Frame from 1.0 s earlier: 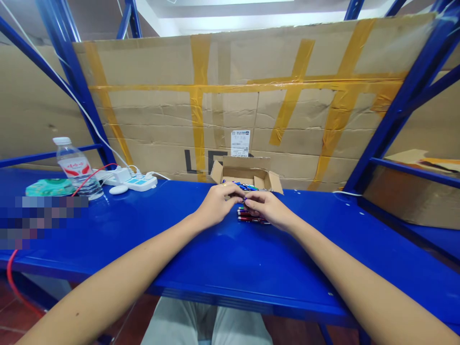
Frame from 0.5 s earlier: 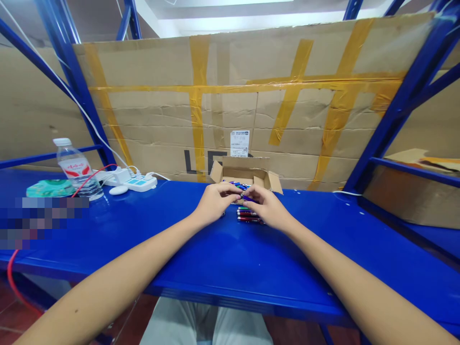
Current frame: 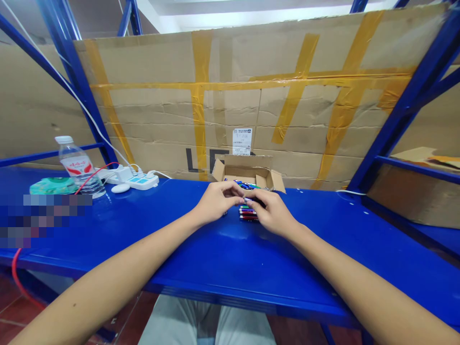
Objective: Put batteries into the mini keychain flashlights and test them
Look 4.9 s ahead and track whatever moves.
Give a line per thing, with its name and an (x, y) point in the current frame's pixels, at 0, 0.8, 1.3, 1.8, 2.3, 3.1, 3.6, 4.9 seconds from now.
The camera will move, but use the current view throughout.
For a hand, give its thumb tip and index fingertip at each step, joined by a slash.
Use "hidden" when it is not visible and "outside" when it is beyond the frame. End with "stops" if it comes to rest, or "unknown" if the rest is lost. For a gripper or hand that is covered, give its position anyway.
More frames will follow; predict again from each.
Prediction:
purple mini flashlight: (248, 200) (249, 204) (248, 200) (251, 199) (249, 206) (253, 211) (249, 202) (249, 192)
left hand: (247, 200)/(244, 196) (243, 205)/(241, 202) (245, 200)/(244, 198) (249, 199)/(243, 200) (243, 205)/(241, 213) (241, 210)/(245, 215) (250, 202)/(243, 208) (243, 190)/(242, 195)
right hand: (248, 201)/(242, 202) (245, 206)/(248, 210) (245, 201)/(244, 202) (249, 199)/(248, 200) (250, 204)/(250, 209) (248, 209)/(255, 214) (253, 202)/(245, 205) (248, 197)/(244, 196)

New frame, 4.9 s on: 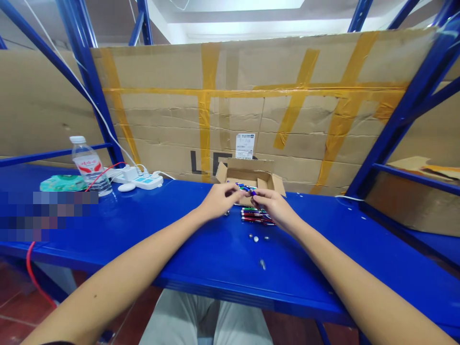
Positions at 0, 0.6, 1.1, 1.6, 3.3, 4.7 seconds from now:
purple mini flashlight: (252, 194) (255, 195) (282, 188) (372, 253) (259, 212) (253, 219)
left hand: (247, 191)/(245, 196) (240, 203)/(237, 211) (245, 262)/(242, 242) (253, 262)/(254, 250) outside (247, 218)/(249, 218)
right hand: (251, 198)/(247, 197) (250, 194)/(254, 195) (271, 192)/(281, 198) (354, 251)/(364, 260) (252, 215)/(254, 221) (251, 225)/(250, 223)

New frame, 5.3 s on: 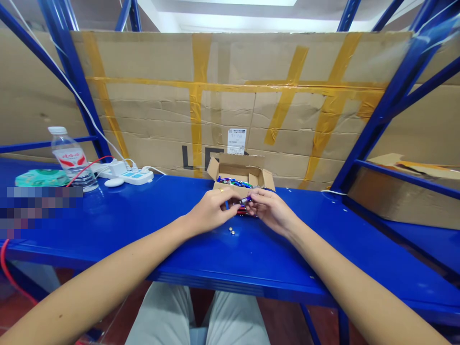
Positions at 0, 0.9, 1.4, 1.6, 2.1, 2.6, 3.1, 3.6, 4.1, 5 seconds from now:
purple mini flashlight: (247, 200) (245, 206) (247, 206) (247, 206) (249, 205) (250, 204) (251, 203) (251, 203) (251, 202) (247, 218)
left hand: (238, 204)/(241, 203) (245, 210)/(247, 206) (245, 213)/(245, 211) (246, 212)/(244, 210) (245, 211)/(245, 211) (245, 211)/(246, 209) (243, 213)/(251, 210) (245, 214)/(254, 210) (238, 208)/(247, 202) (229, 226)/(229, 229)
right hand: (249, 195)/(250, 197) (247, 210)/(246, 204) (251, 205)/(245, 207) (253, 201)/(245, 206) (252, 203)/(246, 206) (246, 208)/(244, 205) (244, 206)/(243, 206) (245, 208)/(242, 206) (246, 207)/(244, 204) (241, 231)/(242, 225)

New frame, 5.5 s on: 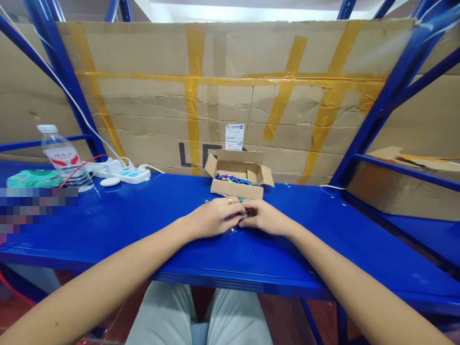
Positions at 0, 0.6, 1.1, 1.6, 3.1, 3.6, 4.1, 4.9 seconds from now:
left hand: (241, 218)/(245, 218) (232, 232)/(235, 234) (240, 211)/(244, 211) (224, 214)/(225, 217) (238, 210)/(242, 213) (238, 208)/(240, 211) (239, 211)/(245, 210) (237, 209)/(240, 211)
right hand: (239, 225)/(238, 220) (241, 223)/(239, 218) (239, 224)/(239, 218) (239, 218)/(237, 215) (243, 207)/(246, 217) (247, 212)/(245, 210) (241, 211)/(243, 214) (242, 206)/(241, 212)

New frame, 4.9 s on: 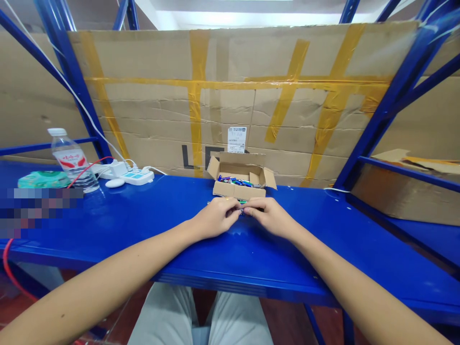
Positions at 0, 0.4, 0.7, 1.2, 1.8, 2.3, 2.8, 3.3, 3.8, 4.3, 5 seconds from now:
purple mini flashlight: (244, 210) (246, 209) (244, 208) (250, 216) (248, 214) (252, 215) (249, 212) (250, 218) (259, 222) (252, 211) (250, 213)
left hand: (239, 211)/(242, 214) (243, 210)/(239, 213) (246, 211)/(240, 213) (242, 217)/(245, 218) (242, 219)/(245, 220) (241, 215)/(247, 214) (241, 214)/(244, 214) (244, 220)/(242, 223) (245, 220)/(244, 223) (241, 209)/(244, 211) (243, 215)/(246, 217)
right hand: (244, 208)/(242, 215) (250, 210)/(246, 213) (251, 213)/(246, 218) (247, 217)/(249, 220) (244, 217)/(252, 220) (247, 221)/(247, 213) (245, 214)/(247, 217) (246, 215)/(250, 220) (244, 213)/(249, 224) (246, 213)/(250, 211) (243, 215)/(249, 216)

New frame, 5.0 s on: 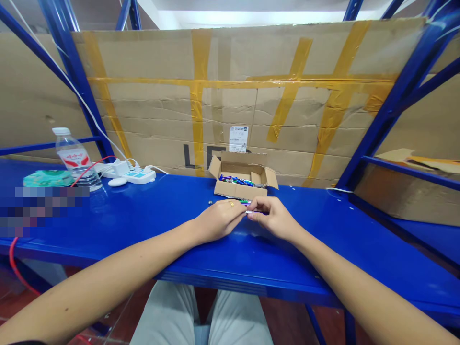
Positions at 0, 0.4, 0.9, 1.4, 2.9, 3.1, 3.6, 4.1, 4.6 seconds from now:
purple mini flashlight: (252, 213) (252, 208) (251, 206) (250, 207) (249, 209) (250, 207) (251, 201) (249, 205) (251, 210)
left hand: (245, 215)/(248, 216) (244, 208)/(246, 210) (243, 206)/(244, 209) (244, 207)/(242, 211) (244, 215)/(248, 216) (245, 212)/(246, 214) (244, 205)/(242, 207) (248, 207)/(241, 210) (250, 210)/(243, 211)
right hand: (245, 214)/(251, 216) (245, 210)/(247, 210) (245, 208)/(246, 208) (252, 211)/(249, 210) (243, 206)/(251, 215) (250, 207)/(253, 207) (250, 201)/(248, 199) (256, 206)/(249, 210) (252, 208)/(252, 214)

